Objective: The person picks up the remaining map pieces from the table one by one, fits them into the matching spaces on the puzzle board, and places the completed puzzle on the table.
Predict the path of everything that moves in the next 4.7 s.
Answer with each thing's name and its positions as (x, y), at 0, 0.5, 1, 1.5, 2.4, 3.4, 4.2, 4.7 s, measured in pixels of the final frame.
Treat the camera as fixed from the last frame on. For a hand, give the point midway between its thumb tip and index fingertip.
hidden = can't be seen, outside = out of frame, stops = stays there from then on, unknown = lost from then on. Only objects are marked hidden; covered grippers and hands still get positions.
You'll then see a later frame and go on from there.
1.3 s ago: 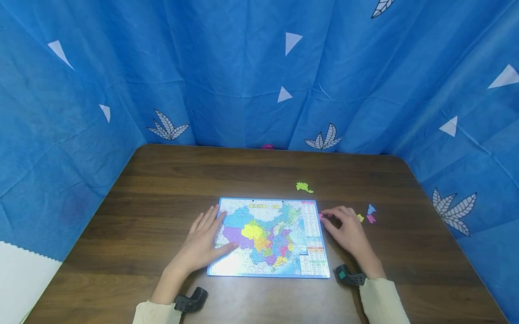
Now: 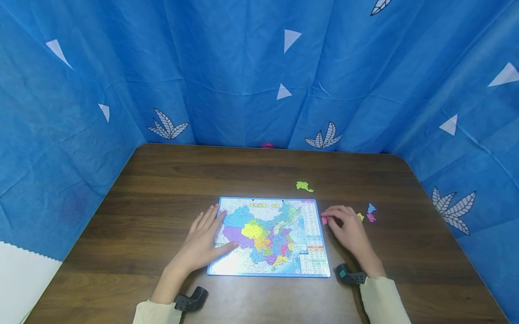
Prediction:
pink map puzzle piece: (324, 221) (324, 218) (323, 219) (324, 227) (325, 222) (323, 216) (309, 218) (300, 218)
right hand: (326, 219) (324, 219) (324, 220) (325, 224) (325, 225) (324, 220) (309, 222) (299, 222)

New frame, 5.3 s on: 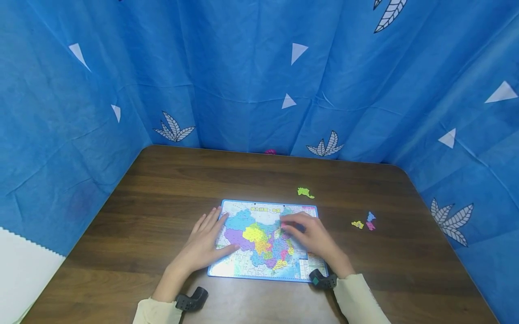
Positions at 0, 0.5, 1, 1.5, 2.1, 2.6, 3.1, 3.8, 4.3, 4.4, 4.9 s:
pink map puzzle piece: (283, 224) (279, 227) (281, 226) (281, 225) (280, 228) (279, 229) (279, 229) (278, 232) stops

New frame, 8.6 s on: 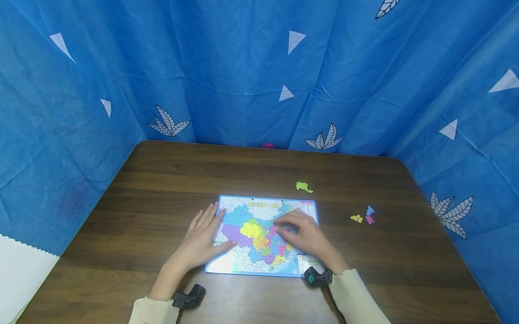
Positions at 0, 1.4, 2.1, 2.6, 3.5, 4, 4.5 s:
right hand: (275, 231) (290, 225) (300, 222) (310, 220) (331, 215) (339, 213) (347, 214)

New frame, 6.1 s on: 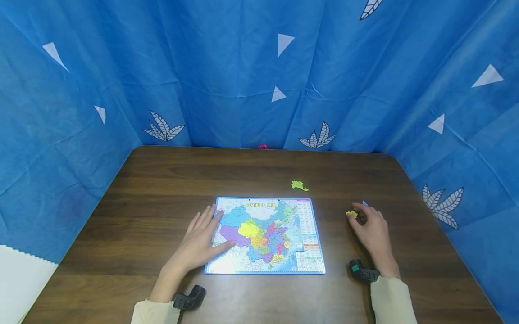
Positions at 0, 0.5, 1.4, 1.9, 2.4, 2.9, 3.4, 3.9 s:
yellow map puzzle piece: (351, 214) (350, 213) (349, 211) (350, 212) (349, 212) (348, 211) (344, 210) (339, 210)
right hand: (354, 212) (354, 212) (352, 212) (352, 213) (352, 213) (349, 212) (346, 212) (341, 212)

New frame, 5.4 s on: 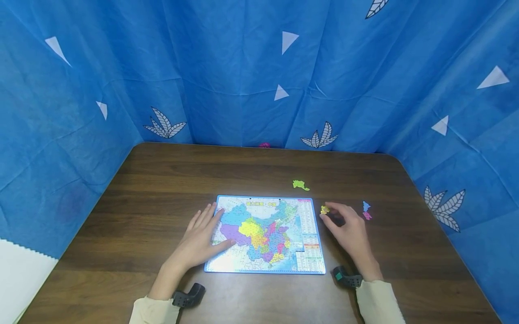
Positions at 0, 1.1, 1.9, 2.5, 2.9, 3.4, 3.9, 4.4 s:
yellow map puzzle piece: (324, 210) (313, 212) (302, 215) (294, 217) (289, 218) (285, 219) (280, 223) (278, 224)
right hand: (325, 213) (313, 216) (301, 219) (294, 220) (289, 221) (283, 224) (278, 226) (276, 228)

